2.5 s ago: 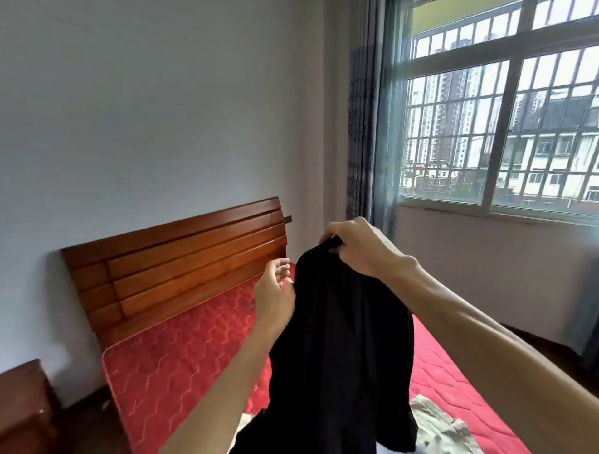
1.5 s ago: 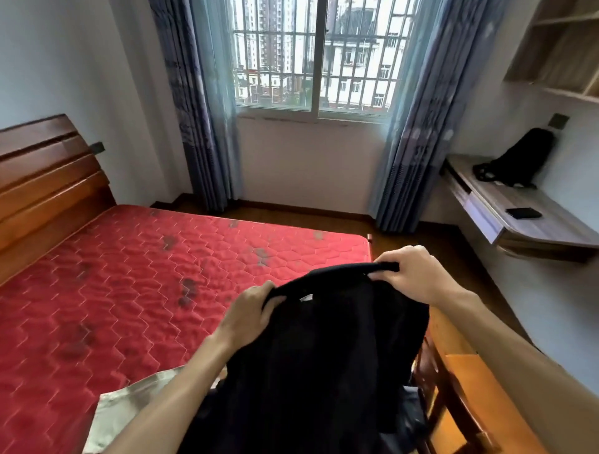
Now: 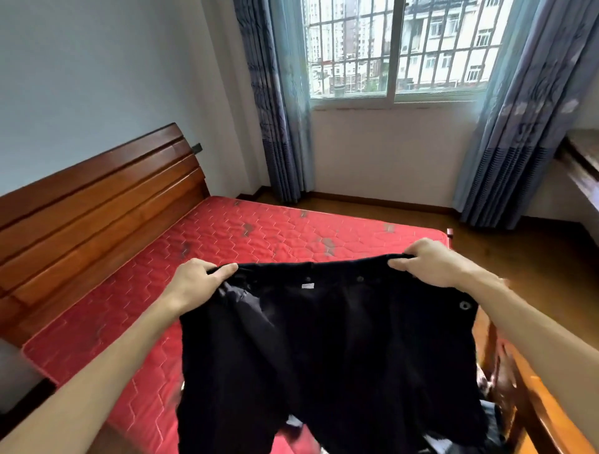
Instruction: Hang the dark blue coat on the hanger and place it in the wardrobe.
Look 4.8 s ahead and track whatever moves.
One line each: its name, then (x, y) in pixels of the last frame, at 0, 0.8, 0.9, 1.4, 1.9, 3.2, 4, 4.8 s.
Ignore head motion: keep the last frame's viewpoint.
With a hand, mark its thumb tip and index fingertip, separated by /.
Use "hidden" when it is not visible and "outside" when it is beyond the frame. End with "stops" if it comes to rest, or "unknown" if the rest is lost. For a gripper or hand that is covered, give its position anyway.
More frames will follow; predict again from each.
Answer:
dark blue coat: (328, 351) outside outside hidden hidden hidden hidden hidden
left hand: (238, 267)/(222, 295) outside/(24, 435) outside unknown
right hand: (389, 261)/(403, 278) outside unknown

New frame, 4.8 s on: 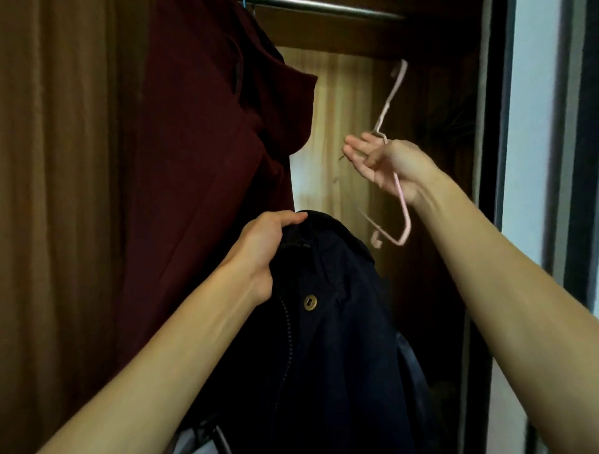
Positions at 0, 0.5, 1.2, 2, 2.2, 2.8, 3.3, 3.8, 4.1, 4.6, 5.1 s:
dark blue coat: (323, 351) outside hidden hidden hidden hidden hidden hidden hidden hidden hidden
pink wire hanger: (384, 173) (460, 254) hidden hidden hidden hidden hidden hidden hidden hidden hidden
left hand: (311, 217)/(319, 224) (329, 308)/(335, 328) outside unknown
right hand: (365, 172)/(356, 143) (428, 158)/(430, 194) unknown

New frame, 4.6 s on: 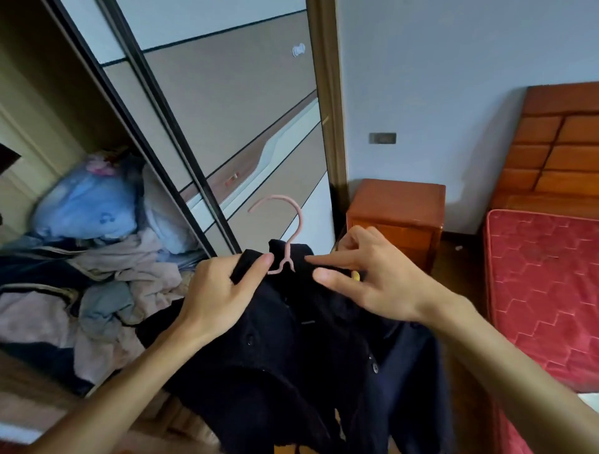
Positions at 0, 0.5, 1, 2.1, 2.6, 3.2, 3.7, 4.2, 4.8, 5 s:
dark blue coat: (304, 365) (264, 310) (172, 230) outside outside outside outside outside stops
pink wire hanger: (288, 271) (206, 215) outside outside outside outside outside outside hidden hidden
left hand: (270, 258)/(240, 291) (183, 183)/(181, 202) (22, 93)/(54, 122) outside outside outside outside outside (254, 148)/(227, 105) (302, 159)/(284, 119)
right hand: (317, 275)/(305, 262) (285, 247)/(274, 257) (46, 99)/(67, 144) outside outside outside outside (51, 32)/outside (271, 149)/(274, 100) (330, 169)/(339, 124)

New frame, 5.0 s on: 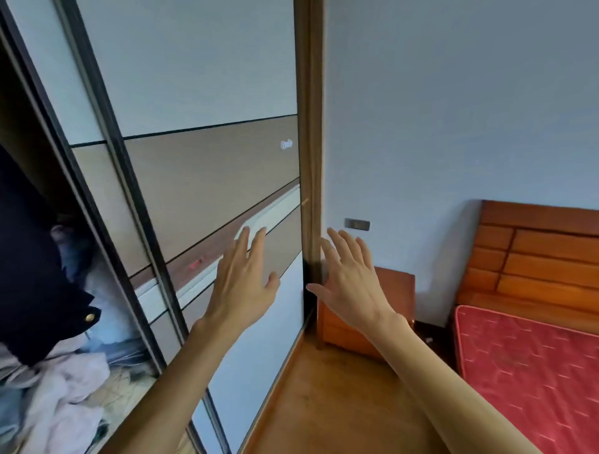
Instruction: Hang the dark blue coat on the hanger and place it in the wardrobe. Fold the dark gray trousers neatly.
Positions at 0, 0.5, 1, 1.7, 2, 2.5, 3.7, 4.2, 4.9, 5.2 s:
left hand: (276, 270)/(262, 226) (352, 312)/(351, 296) (472, 442)/(484, 396) outside unknown
right hand: (306, 283)/(319, 237) (404, 323)/(403, 306) outside/(558, 445) unknown

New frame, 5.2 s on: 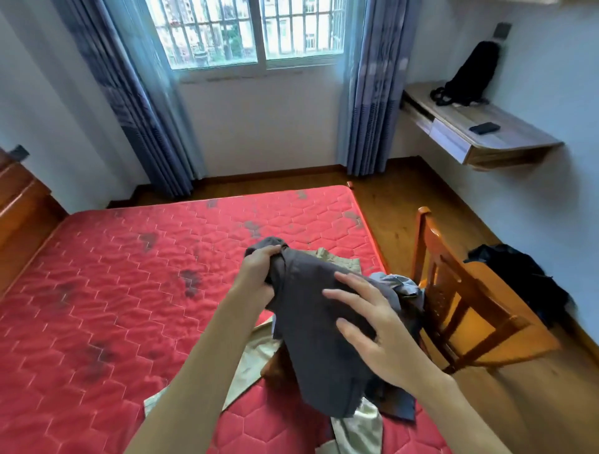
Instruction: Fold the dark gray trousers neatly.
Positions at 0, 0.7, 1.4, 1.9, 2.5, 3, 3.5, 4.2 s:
dark gray trousers: (323, 328) (315, 346) (249, 337) (69, 366) (24, 325) outside outside outside
left hand: (280, 251)/(284, 252) (264, 255)/(277, 261) (189, 361)/(176, 307) outside outside outside outside outside
right hand: (340, 321)/(326, 289) (360, 362)/(346, 336) (230, 261)/(218, 244) outside (34, 187)/(57, 196) outside outside (43, 86)/(60, 95)

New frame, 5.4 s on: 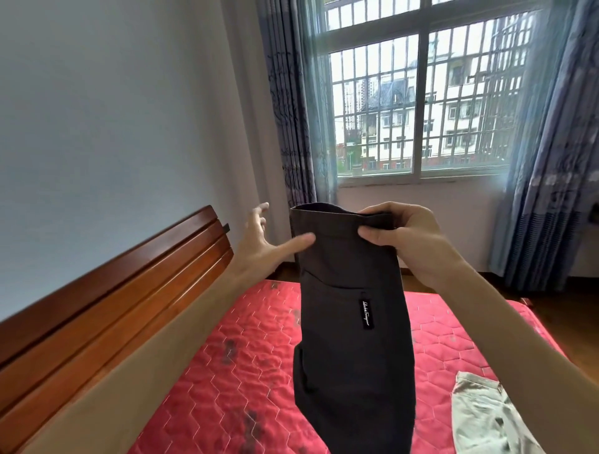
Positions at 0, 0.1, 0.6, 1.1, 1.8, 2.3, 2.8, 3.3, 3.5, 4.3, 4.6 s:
dark gray trousers: (354, 337) (359, 337) (340, 333) (249, 284) (172, 292) outside outside outside outside outside outside
left hand: (311, 234)/(274, 206) (323, 252)/(293, 223) (311, 256)/(309, 242) (207, 209)/(197, 198) (148, 255)/(137, 241) outside outside outside outside outside outside
right hand: (357, 237)/(358, 220) (364, 236)/(366, 217) (372, 230)/(374, 236) (259, 187)/(258, 190) (215, 231)/(215, 231) outside outside outside outside outside outside

